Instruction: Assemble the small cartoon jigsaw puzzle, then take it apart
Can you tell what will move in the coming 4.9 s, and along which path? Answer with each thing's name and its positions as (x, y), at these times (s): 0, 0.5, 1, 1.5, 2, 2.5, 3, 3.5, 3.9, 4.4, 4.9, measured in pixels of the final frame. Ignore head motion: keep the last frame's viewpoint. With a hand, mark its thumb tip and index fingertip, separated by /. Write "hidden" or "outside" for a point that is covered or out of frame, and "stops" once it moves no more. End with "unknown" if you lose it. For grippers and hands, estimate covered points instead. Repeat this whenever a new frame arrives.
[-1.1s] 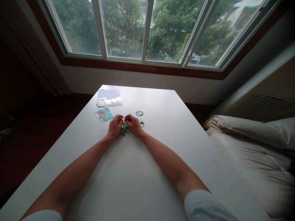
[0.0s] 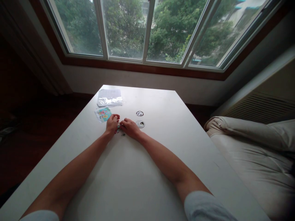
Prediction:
left hand: (117, 116)/(119, 117) (120, 128)/(121, 125) (121, 131)/(122, 127) (119, 126)/(120, 127) (120, 122)/(119, 125) (118, 121)/(121, 119) (114, 124)/(120, 120) (118, 120)/(121, 120) (118, 125)/(122, 122) (120, 125)/(121, 122) (120, 125)/(120, 124)
right hand: (121, 126)/(120, 126) (124, 123)/(122, 122) (123, 124)/(123, 123) (126, 124)/(123, 123) (125, 123)/(123, 122) (125, 122)/(123, 121) (119, 129)/(126, 123) (124, 125)/(125, 124) (126, 122)/(122, 120) (127, 125)/(121, 122) (127, 122)/(123, 118)

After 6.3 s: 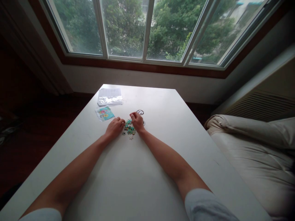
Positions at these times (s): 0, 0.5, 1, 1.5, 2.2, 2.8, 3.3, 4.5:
small colorful jigsaw puzzle pieces: (129, 128) (123, 129) (121, 130) (123, 130) (125, 130) (130, 129) stops
left hand: (125, 124)/(126, 124) (121, 119)/(122, 118) (118, 118)/(118, 116) (119, 118)/(119, 119) (119, 118)/(121, 118) (134, 131)/(133, 123) (133, 130)/(135, 126) (124, 124)/(127, 120)
right hand: (132, 114)/(130, 116) (123, 124)/(124, 120) (121, 126)/(123, 125) (122, 124)/(123, 123) (126, 119)/(123, 117) (137, 111)/(134, 115) stops

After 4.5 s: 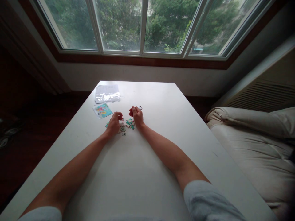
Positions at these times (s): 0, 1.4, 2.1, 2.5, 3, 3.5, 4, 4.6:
left hand: (119, 120)/(123, 116) (118, 118)/(121, 117) (124, 132)/(122, 124) (124, 129)/(124, 126) (122, 127)/(124, 123) (123, 124)/(124, 123) (124, 120)/(122, 123) (120, 123)/(123, 120)
right hand: (133, 106)/(130, 111) (128, 119)/(125, 119) (127, 119)/(127, 120) (127, 117)/(126, 117) stops

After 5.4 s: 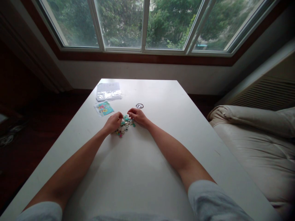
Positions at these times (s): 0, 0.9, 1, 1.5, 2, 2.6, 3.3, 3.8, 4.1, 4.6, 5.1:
left hand: (121, 119)/(123, 119) (123, 119)/(123, 119) (123, 119)/(123, 118) (122, 117)/(122, 117) (127, 125)/(125, 123) (124, 125)/(126, 122) (123, 124)/(123, 123) (124, 118)/(123, 117) (122, 119)/(123, 119) (120, 134)/(122, 128) (119, 124)/(121, 125)
right hand: (128, 113)/(128, 114) (126, 119)/(127, 120) (126, 119)/(127, 120) (127, 116)/(128, 118) (130, 113)/(130, 115) (129, 114)/(129, 116) (129, 114)/(129, 116) (126, 118)/(126, 119) (127, 117)/(126, 118) stops

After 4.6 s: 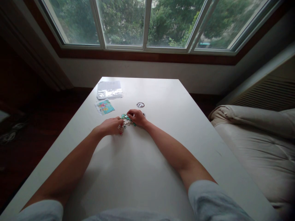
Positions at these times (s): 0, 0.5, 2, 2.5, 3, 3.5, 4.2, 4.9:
small colorful jigsaw puzzle pieces: (126, 123) (125, 124) (118, 126) (122, 125) (124, 125) (124, 124) (124, 124) (122, 124)
left hand: (121, 133)/(123, 127) (120, 123)/(121, 124) (113, 124)/(114, 124) (117, 132)/(116, 128) (120, 128)/(121, 126) (118, 125)/(118, 125) (120, 124)/(119, 124) (116, 123)/(115, 124)
right hand: (128, 115)/(127, 116) (128, 115)/(127, 116) (119, 120)/(119, 121) (121, 119)/(126, 121) (124, 116)/(124, 117) (124, 118)/(126, 112) (124, 121)/(123, 119) (122, 122)/(124, 122)

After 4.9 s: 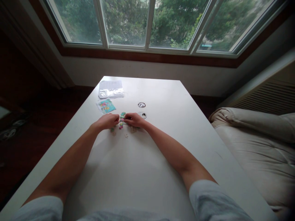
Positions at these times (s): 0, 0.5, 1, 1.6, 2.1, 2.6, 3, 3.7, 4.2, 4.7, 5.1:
small colorful jigsaw puzzle pieces: (124, 123) (125, 122) (127, 124) (128, 124) (130, 124) (128, 126) (128, 127) (130, 128) (129, 128) stops
left hand: (118, 122)/(117, 123) (119, 122)/(118, 121) (126, 117)/(123, 122) (126, 119)/(124, 121) (127, 121)/(126, 115) (140, 133)/(138, 118) (137, 127)/(136, 123) (131, 119)/(130, 122) (126, 116)/(125, 118) (121, 115)/(125, 113) (123, 116)/(126, 115)
right hand: (124, 121)/(126, 121) (126, 117)/(126, 117) (128, 116)/(126, 113) (129, 115)/(127, 113) (134, 105)/(132, 108) (138, 103)/(135, 108) (140, 102)/(137, 107) (137, 102)/(136, 107) (137, 126)/(141, 122) (138, 126)/(134, 123) (133, 127)/(132, 124)

